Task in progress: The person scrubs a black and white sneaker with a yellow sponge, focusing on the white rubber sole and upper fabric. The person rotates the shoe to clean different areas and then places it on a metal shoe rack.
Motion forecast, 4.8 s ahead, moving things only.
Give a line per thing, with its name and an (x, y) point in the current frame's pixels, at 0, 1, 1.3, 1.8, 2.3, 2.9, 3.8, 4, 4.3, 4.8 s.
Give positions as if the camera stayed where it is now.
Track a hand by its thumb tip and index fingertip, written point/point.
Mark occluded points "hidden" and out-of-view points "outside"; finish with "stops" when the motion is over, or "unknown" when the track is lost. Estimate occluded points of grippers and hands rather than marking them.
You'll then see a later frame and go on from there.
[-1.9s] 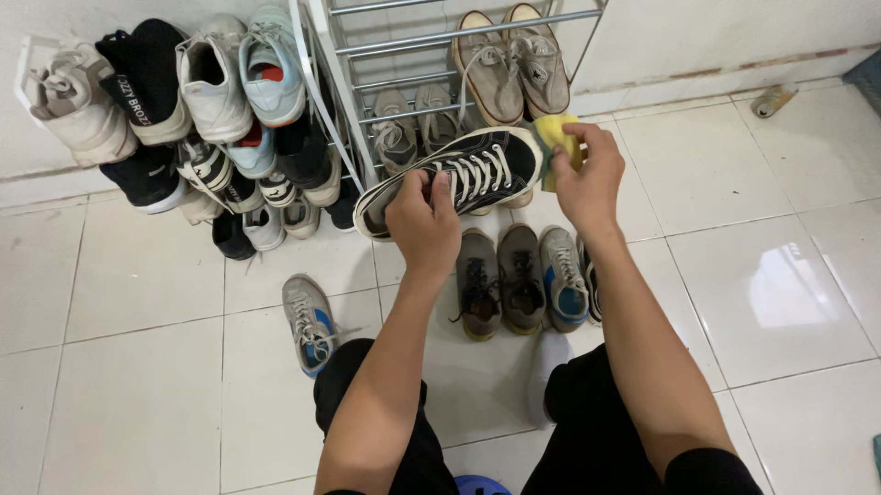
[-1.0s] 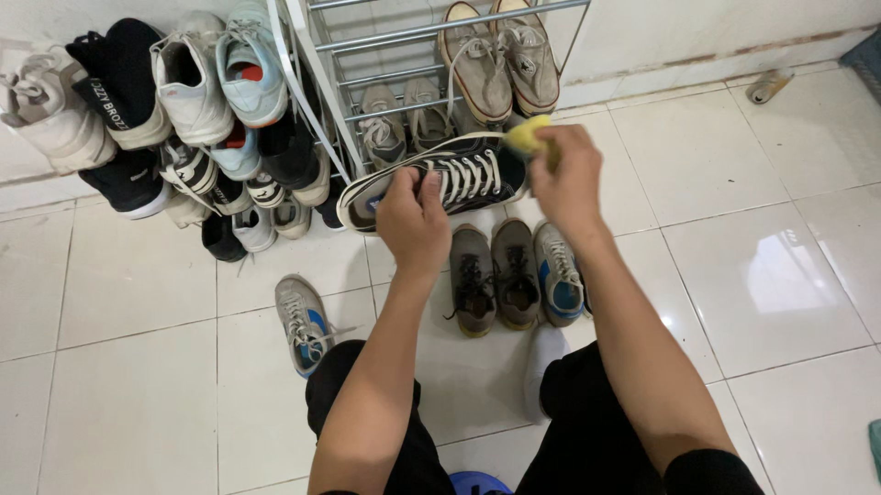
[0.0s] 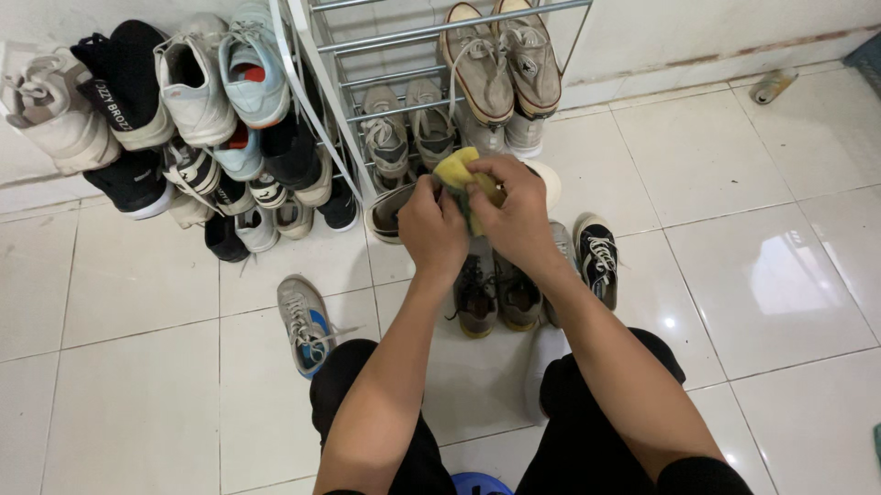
black and white sneaker: (465, 201) (433, 189) (436, 192) (445, 182) (459, 184) (455, 183) (433, 181) (435, 181) (443, 186) (445, 185)
yellow sponge: (463, 175) (507, 143) (477, 166) (531, 144) (499, 150) (460, 178) (522, 145) (525, 141) (451, 174) (534, 150)
left hand: (448, 183)/(444, 191) (413, 173)/(411, 190) (424, 175)/(420, 191) (428, 169)/(425, 184) (434, 165)/(438, 181) (422, 167)/(427, 182) (403, 164)/(403, 179) (404, 165)/(406, 179) (412, 165)/(416, 183) (416, 163)/(419, 184)
right hand: (476, 189)/(476, 168) (513, 160)/(512, 140) (479, 175)/(482, 159) (529, 154)/(531, 139) (510, 167)/(510, 154) (462, 194)/(472, 173) (527, 160)/(527, 148) (528, 159)/(526, 146) (463, 195)/(459, 179) (520, 152)/(554, 138)

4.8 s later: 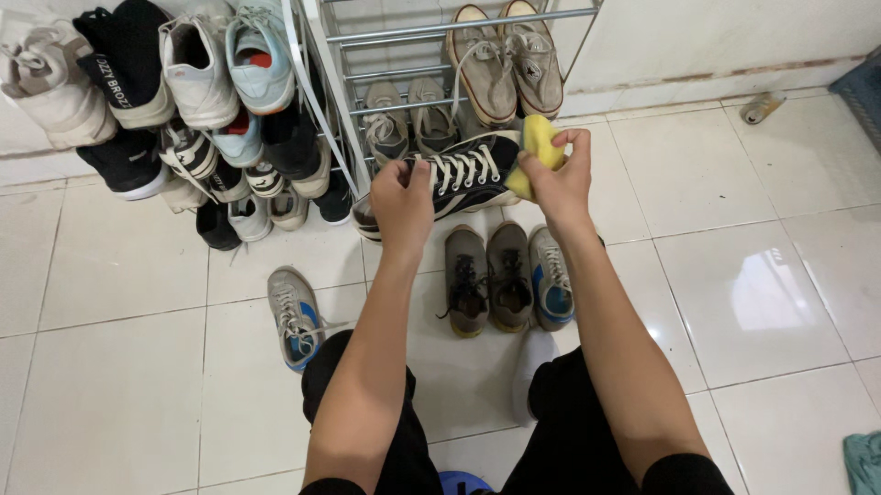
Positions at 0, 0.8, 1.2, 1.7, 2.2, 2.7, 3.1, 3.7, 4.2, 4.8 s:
black and white sneaker: (449, 182) (491, 159) (474, 160) (470, 153) (481, 158) (462, 168) (467, 157) (469, 162) (464, 168) (463, 153)
yellow sponge: (537, 151) (591, 151) (505, 150) (577, 139) (585, 141) (498, 151) (561, 138) (531, 140) (482, 150) (465, 168)
left hand: (421, 158)/(423, 179) (464, 189)/(419, 145) (452, 171)/(411, 161) (432, 168)/(399, 157) (439, 161)/(407, 147) (450, 176)/(421, 163) (435, 165)/(408, 158) (446, 168)/(421, 161) (458, 179)/(437, 171) (438, 167)/(415, 165)
right hand: (523, 152)/(557, 140) (588, 146)/(605, 142) (510, 171)/(517, 153) (579, 132)/(588, 129) (582, 138)/(607, 131) (507, 167)/(514, 147) (560, 153)/(571, 121) (538, 155)/(540, 135) (487, 176)/(494, 155) (475, 195)/(478, 175)

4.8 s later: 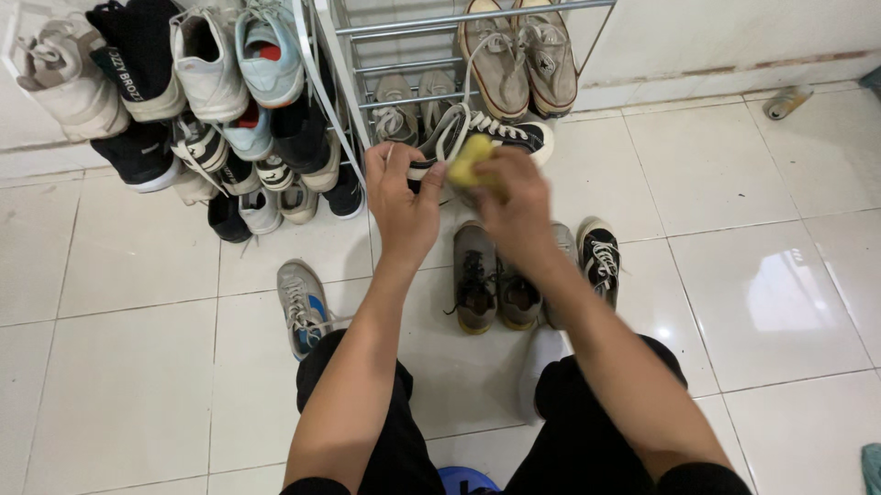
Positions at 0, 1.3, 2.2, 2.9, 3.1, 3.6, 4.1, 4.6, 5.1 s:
black and white sneaker: (468, 148) (472, 145) (476, 160) (483, 139) (487, 143) (473, 144) (469, 157) (475, 152) (476, 138)
yellow sponge: (471, 164) (534, 130) (484, 149) (475, 158) (462, 165) (454, 158) (538, 128) (508, 136) (426, 185)
left hand: (443, 163)/(419, 160) (430, 155)/(411, 157) (462, 173)/(444, 166) (431, 155)/(418, 160) (428, 155)/(421, 163) (430, 156)/(422, 162) (426, 165)/(418, 167) (413, 161)/(413, 170) (404, 153)/(410, 161)
right hand: (480, 192)/(483, 171) (539, 150)/(540, 138) (494, 173)/(501, 158) (491, 182)/(488, 170) (483, 190)/(480, 178) (467, 186)/(469, 172) (548, 147)/(549, 134) (516, 162)/(514, 149) (438, 213)/(436, 205)

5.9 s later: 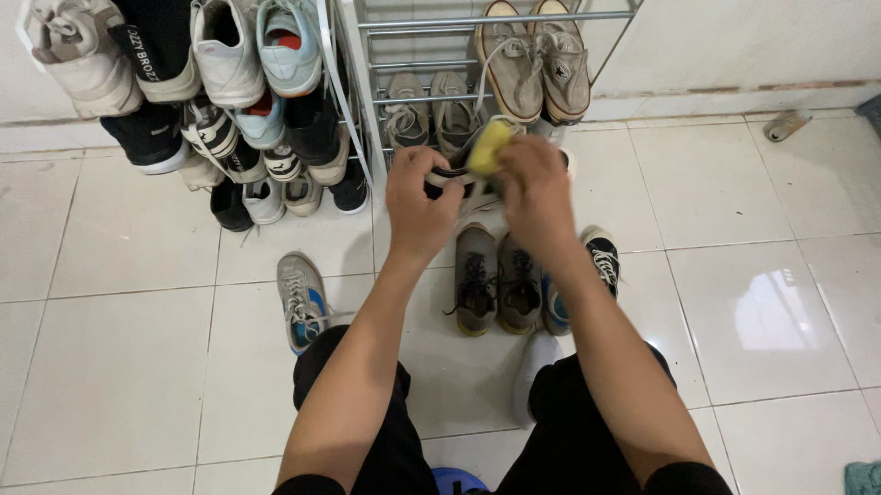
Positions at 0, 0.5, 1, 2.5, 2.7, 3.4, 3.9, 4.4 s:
yellow sponge: (491, 148) (511, 162) (597, 152) (588, 152) (539, 150) (537, 149) (545, 140) (469, 180)
left hand: (455, 181)/(444, 169) (462, 181)/(445, 173) (436, 168)/(420, 164) (434, 185)/(428, 181) (439, 180)/(431, 180) (447, 175)/(430, 184) (438, 173)/(422, 182) (449, 173)/(442, 184)
right hand: (512, 174)/(508, 159) (527, 188)/(525, 171) (596, 148)/(603, 139) (594, 148)/(599, 141) (549, 168)/(544, 161) (545, 170)/(542, 159) (551, 158)/(552, 147) (476, 211)/(476, 192)

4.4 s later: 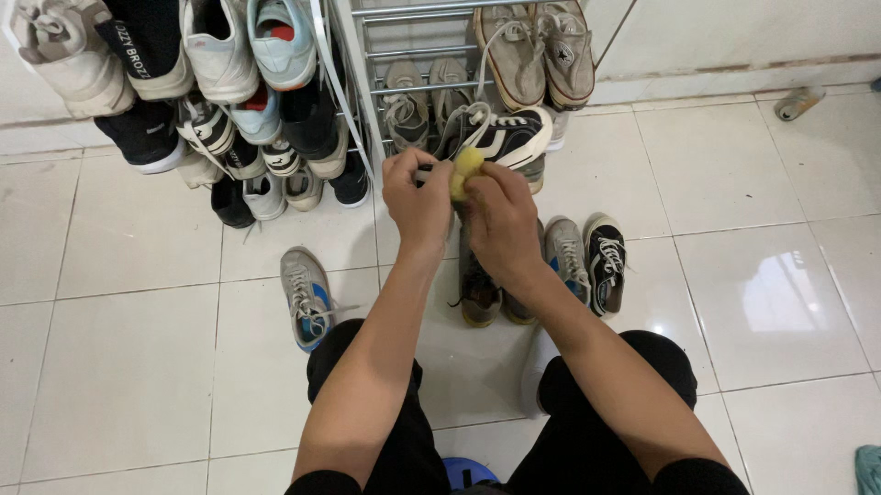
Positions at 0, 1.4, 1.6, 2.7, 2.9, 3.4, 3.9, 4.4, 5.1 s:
black and white sneaker: (485, 147) (448, 121) hidden outside outside outside outside stops
yellow sponge: (467, 172) (513, 160) (522, 153) (440, 102) (439, 96) (439, 73) (447, 90) (404, 72) (389, 146)
left hand: (446, 165)/(439, 176) (480, 173)/(473, 173) (486, 173)/(475, 159) (397, 103)/(380, 98) (399, 91)/(378, 91) (419, 124)/(388, 97) (403, 107)/(381, 92) (431, 107)/(383, 64) (402, 145)/(373, 137)
right hand: (474, 204)/(474, 184) (479, 144)/(490, 152) (489, 154)/(513, 147) (420, 107)/(447, 101) (422, 94)/(445, 86) (424, 80)/(444, 68) (427, 94)/(474, 68) (415, 50)/(410, 63) (452, 209)/(469, 196)

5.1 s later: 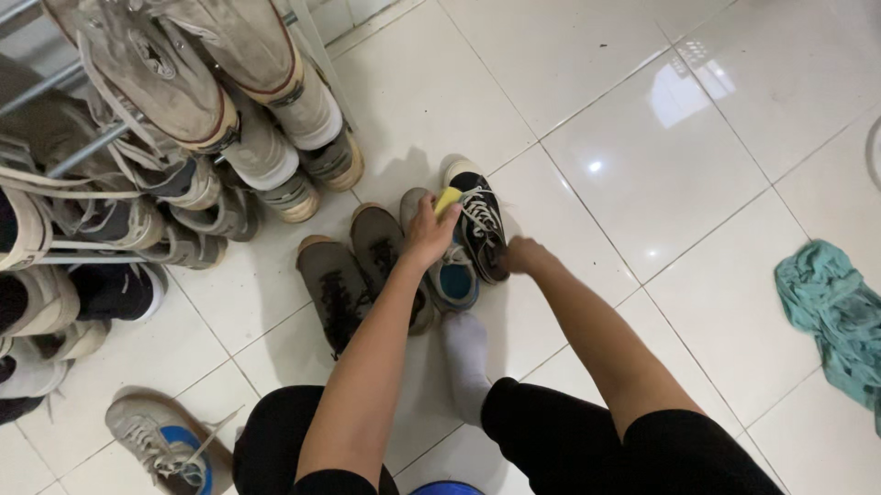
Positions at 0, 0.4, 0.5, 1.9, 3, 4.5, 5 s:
yellow sponge: (446, 202) (442, 209) (434, 211) (392, 202) (494, 195) (484, 195) (472, 186)
black and white sneaker: (478, 220) (504, 226) (511, 227) (502, 313) (604, 339) (616, 377) (626, 355)
left hand: (459, 204)/(431, 191) (453, 212)/(429, 201) (449, 208)/(422, 198) (404, 199)/(410, 180) (503, 213)/(503, 185) (482, 217)/(482, 201) (471, 210)/(474, 187)
right hand: (498, 261)/(515, 249) (544, 248)/(544, 247) (558, 239)/(565, 234) (559, 282)/(559, 244) (564, 282)/(594, 245) (574, 283)/(590, 246) (583, 283)/(606, 242)

